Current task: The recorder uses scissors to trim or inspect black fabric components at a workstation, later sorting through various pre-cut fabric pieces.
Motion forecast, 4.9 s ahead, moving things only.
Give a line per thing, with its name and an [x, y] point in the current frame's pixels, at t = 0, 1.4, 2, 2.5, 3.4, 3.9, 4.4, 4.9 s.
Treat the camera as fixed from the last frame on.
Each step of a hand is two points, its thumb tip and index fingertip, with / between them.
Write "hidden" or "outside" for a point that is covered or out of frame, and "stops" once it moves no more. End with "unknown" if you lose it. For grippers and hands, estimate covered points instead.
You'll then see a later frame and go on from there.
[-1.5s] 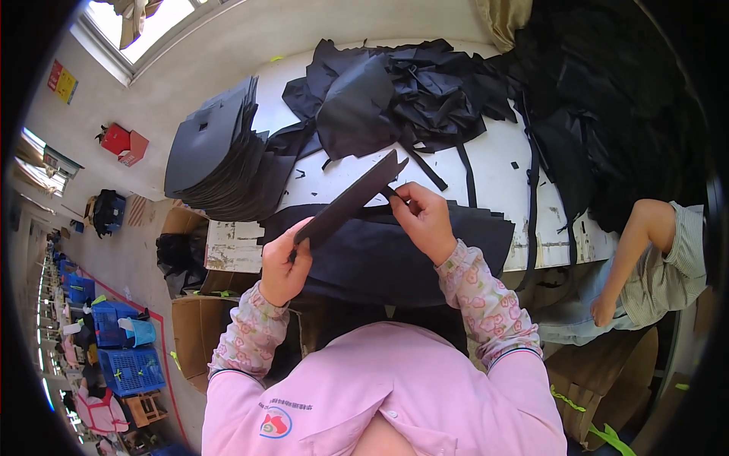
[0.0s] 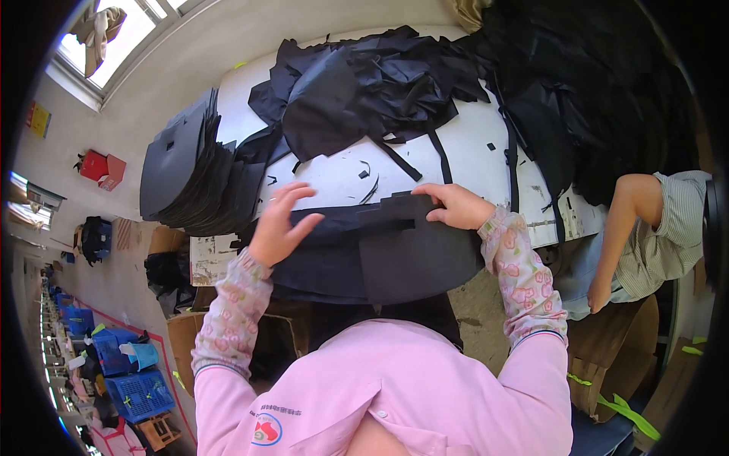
black fabric piece with strap: [322, 106] [322, 106] [305, 113] [324, 118] [337, 107] [370, 178] [333, 245] [345, 300]
left hand: [314, 219]/[309, 195] [405, 282]/[415, 240] [307, 141]/[278, 118] [303, 97]/[307, 94] [293, 82]/[278, 54] [345, 161]/[337, 128] [219, 208]/[229, 185] [242, 288]/[239, 288]
right hand: [433, 221]/[418, 197] [381, 167]/[377, 150] [310, 213]/[298, 195] [377, 101]/[391, 92] [402, 87]/[411, 80] [371, 163]/[386, 162] [447, 279]/[449, 269] [462, 254]/[454, 249]

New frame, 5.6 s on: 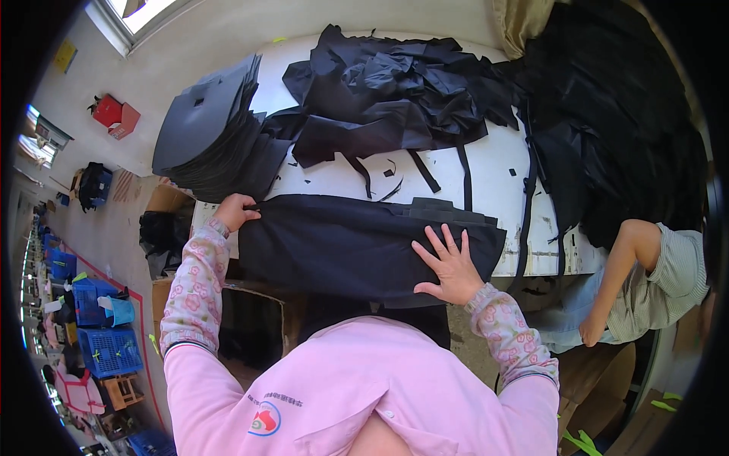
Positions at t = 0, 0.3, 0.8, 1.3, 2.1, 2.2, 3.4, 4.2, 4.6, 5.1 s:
black fabric piece with strap: [362, 249] [362, 248] [355, 248] [335, 260] [357, 253] stops
stiff black slotted panel: [203, 116] [203, 116] [203, 116] [203, 116] [284, 140] [290, 146] [378, 220] [425, 257] stops
left hand: [259, 218]/[255, 214] [257, 205]/[253, 200] [250, 202]/[243, 203] [297, 166]/[283, 151] [225, 183]/[225, 159] [240, 192]/[241, 168] [359, 194]/[357, 186] [342, 217]/[339, 190] [415, 226]/[416, 217] [413, 223]/[405, 228]
right hand: [417, 293]/[416, 245] [418, 296]/[420, 243] [420, 291]/[419, 242] [345, 210]/[340, 206] [360, 183]/[357, 182] [359, 179]/[359, 177] [398, 223]/[381, 212] [451, 237]/[455, 220] [448, 239]/[452, 221] [456, 237]/[460, 222]

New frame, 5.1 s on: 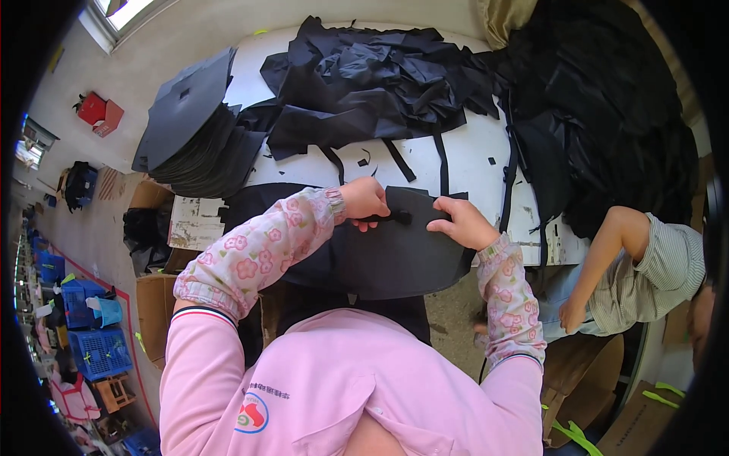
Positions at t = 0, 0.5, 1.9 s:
left hand: [387, 214]/[379, 218] [373, 196]/[373, 188] [387, 214]/[384, 202]
right hand: [432, 227]/[437, 212] [457, 208]/[453, 192] [475, 224]/[481, 223]

